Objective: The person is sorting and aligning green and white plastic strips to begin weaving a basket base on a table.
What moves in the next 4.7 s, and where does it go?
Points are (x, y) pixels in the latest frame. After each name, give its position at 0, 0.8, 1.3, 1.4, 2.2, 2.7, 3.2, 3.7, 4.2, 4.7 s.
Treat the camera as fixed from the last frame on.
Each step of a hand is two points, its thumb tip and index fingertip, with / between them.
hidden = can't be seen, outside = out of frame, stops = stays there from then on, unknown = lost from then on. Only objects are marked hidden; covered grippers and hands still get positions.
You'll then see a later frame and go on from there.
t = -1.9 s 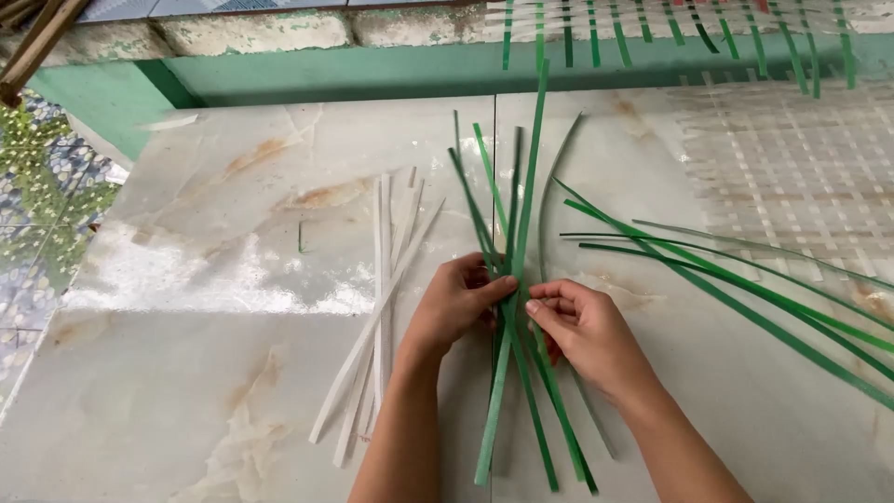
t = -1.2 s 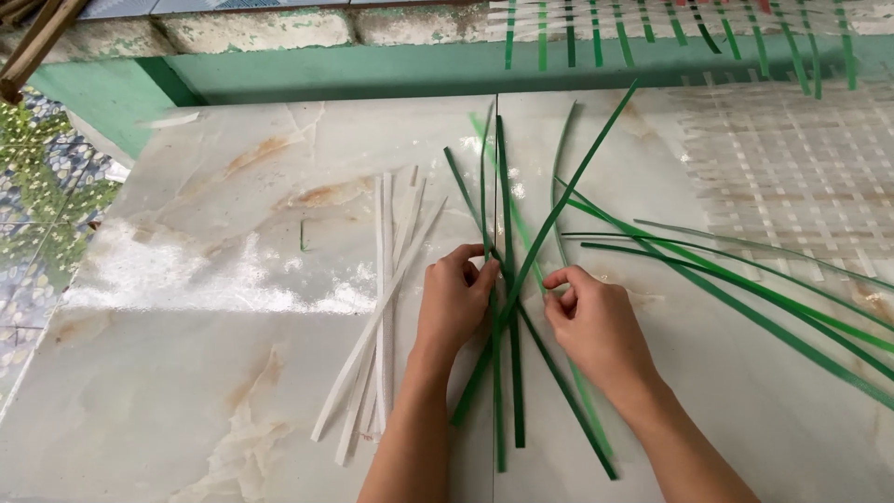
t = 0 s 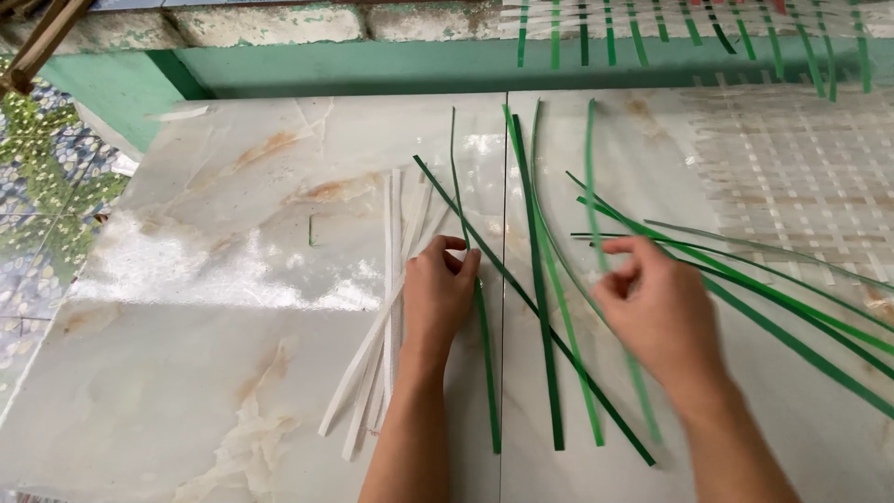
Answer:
thin green plastic strip: (476, 279) (472, 271) (487, 282) (489, 285) (491, 291) (484, 291) (485, 294) (488, 298) (491, 297) (484, 286)
dark green plastic strip: (535, 309) (544, 282) (523, 296) (513, 298) (501, 298) (494, 298) stops
long green plastic strip: (603, 271) (645, 267) stops
left hand: (474, 254)/(465, 251) (471, 252)/(464, 248) (497, 263)/(480, 255) (494, 262)/(480, 257) (488, 268)/(483, 252) (484, 268)/(484, 252) (486, 268)/(486, 255) (483, 272)/(490, 255) (482, 283)/(490, 253) (474, 271)/(482, 250)
right hand: (609, 285)/(607, 257) (545, 275)/(549, 286) (522, 269)/(522, 282) (513, 278)/(513, 272) (498, 286)/(502, 265) (495, 286)/(496, 263) (492, 283)/(494, 263) (495, 283)/(498, 261) (496, 288)/(498, 269) (493, 289)/(492, 265)

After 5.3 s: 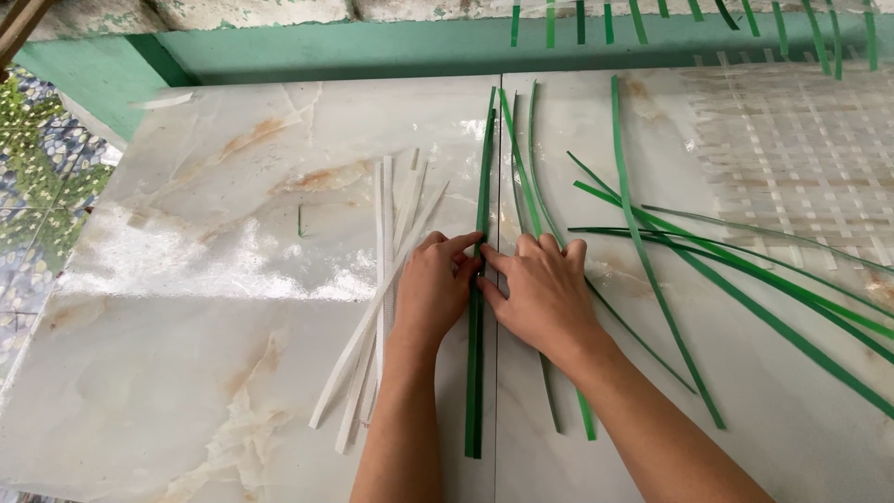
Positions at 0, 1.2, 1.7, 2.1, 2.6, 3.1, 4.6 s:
dark green plastic strip: (531, 264) (531, 264) (528, 263) (506, 262) (501, 265) (491, 269) (486, 276)
left hand: (470, 262)/(477, 237) (470, 260)/(478, 237) (485, 265)/(483, 237) stops
right hand: (479, 278)/(483, 255) (496, 270)/(484, 258) (523, 292)/(539, 304) (508, 285)/(520, 311) (503, 296)/(511, 275) (491, 299)/(493, 270) (549, 280)/(545, 270)

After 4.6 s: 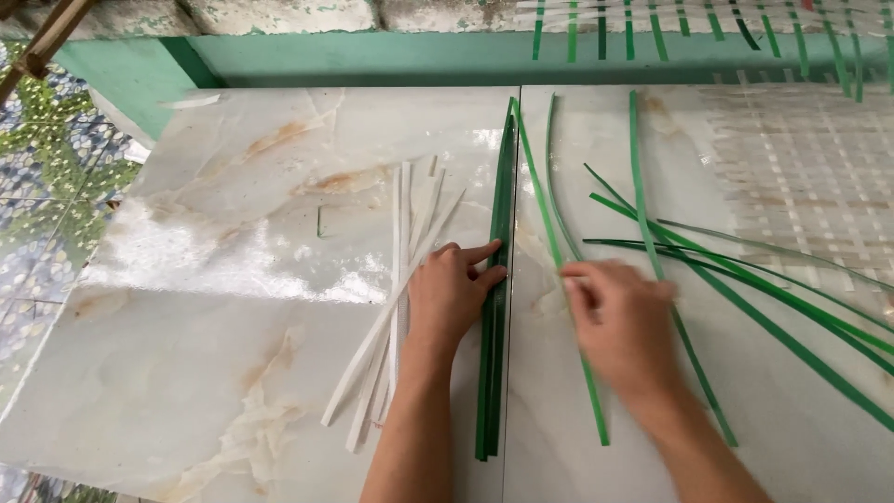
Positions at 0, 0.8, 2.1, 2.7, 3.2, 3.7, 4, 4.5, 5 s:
thin green plastic strip: (490, 282) (491, 280) (490, 275) (493, 275) (491, 277) (468, 274) (472, 272) (486, 266) (482, 271)
bright green plastic strip: (559, 270) (526, 266) (510, 264) stops
left hand: (501, 270)/(494, 244) (502, 268)/(495, 244) (496, 263)/(496, 241) (504, 264)/(506, 252) (492, 263)/(498, 242) (478, 261)/(476, 260) (474, 256)/(473, 252) (487, 249)/(488, 249) (482, 258)/(482, 260)
right hand: (565, 289)/(561, 279) (523, 297)/(529, 279) (504, 345)/(506, 313) (505, 345)/(506, 316) (502, 347)/(505, 313) (504, 343)/(504, 313) (503, 344)/(503, 312) (504, 345)/(504, 314) (496, 352)/(504, 315)

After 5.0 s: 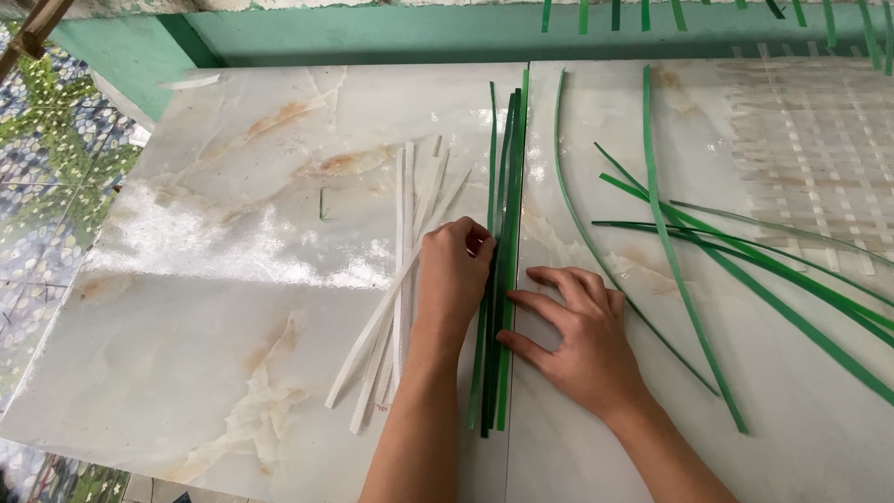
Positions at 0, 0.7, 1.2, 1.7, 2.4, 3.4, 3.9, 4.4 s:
left hand: (487, 241)/(487, 243) (492, 310)/(466, 301) (496, 297)/(474, 295) (495, 305)/(473, 297) (498, 310)/(479, 302) (486, 308)/(481, 297) (491, 316)/(483, 298) (491, 313)/(490, 301)

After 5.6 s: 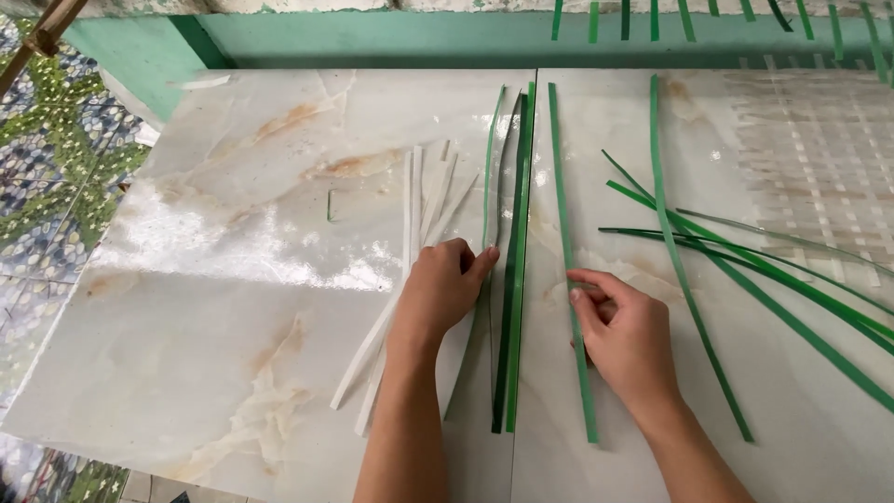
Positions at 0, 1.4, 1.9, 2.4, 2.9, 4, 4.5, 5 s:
curved green plastic strip: (570, 263) (549, 246) (561, 227) (569, 220) (578, 218) (559, 246) (556, 244) (582, 233)
right hand: (583, 295)/(572, 281) (551, 302)/(545, 276) (563, 294)/(563, 268) (549, 299)/(558, 267) (549, 298)/(565, 263) (569, 288)/(566, 254) (567, 284)/(562, 260) (577, 276)/(573, 250)

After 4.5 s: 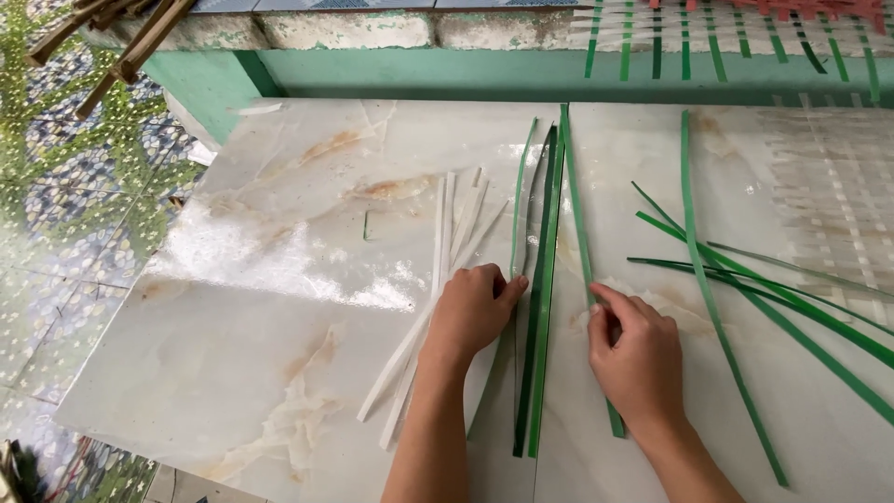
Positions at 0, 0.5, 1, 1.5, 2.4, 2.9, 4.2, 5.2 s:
curved green plastic strip: (585, 271) (611, 262) (614, 260) (613, 259) (602, 259) (600, 263) (557, 280) (557, 280)
left hand: (523, 279)/(500, 305) (522, 280)/(502, 304) (523, 284)/(502, 299) (520, 278)/(500, 305) (519, 280)/(500, 308) (524, 279)/(502, 295) (524, 282)/(505, 302) (540, 300)/(508, 309)
right hand: (595, 311)/(591, 287) (605, 304)/(601, 278) (608, 304)/(614, 274) (604, 294)/(621, 266) (598, 297)/(607, 273) (592, 302)/(594, 279) (551, 318)/(556, 294) (549, 319)/(557, 298)

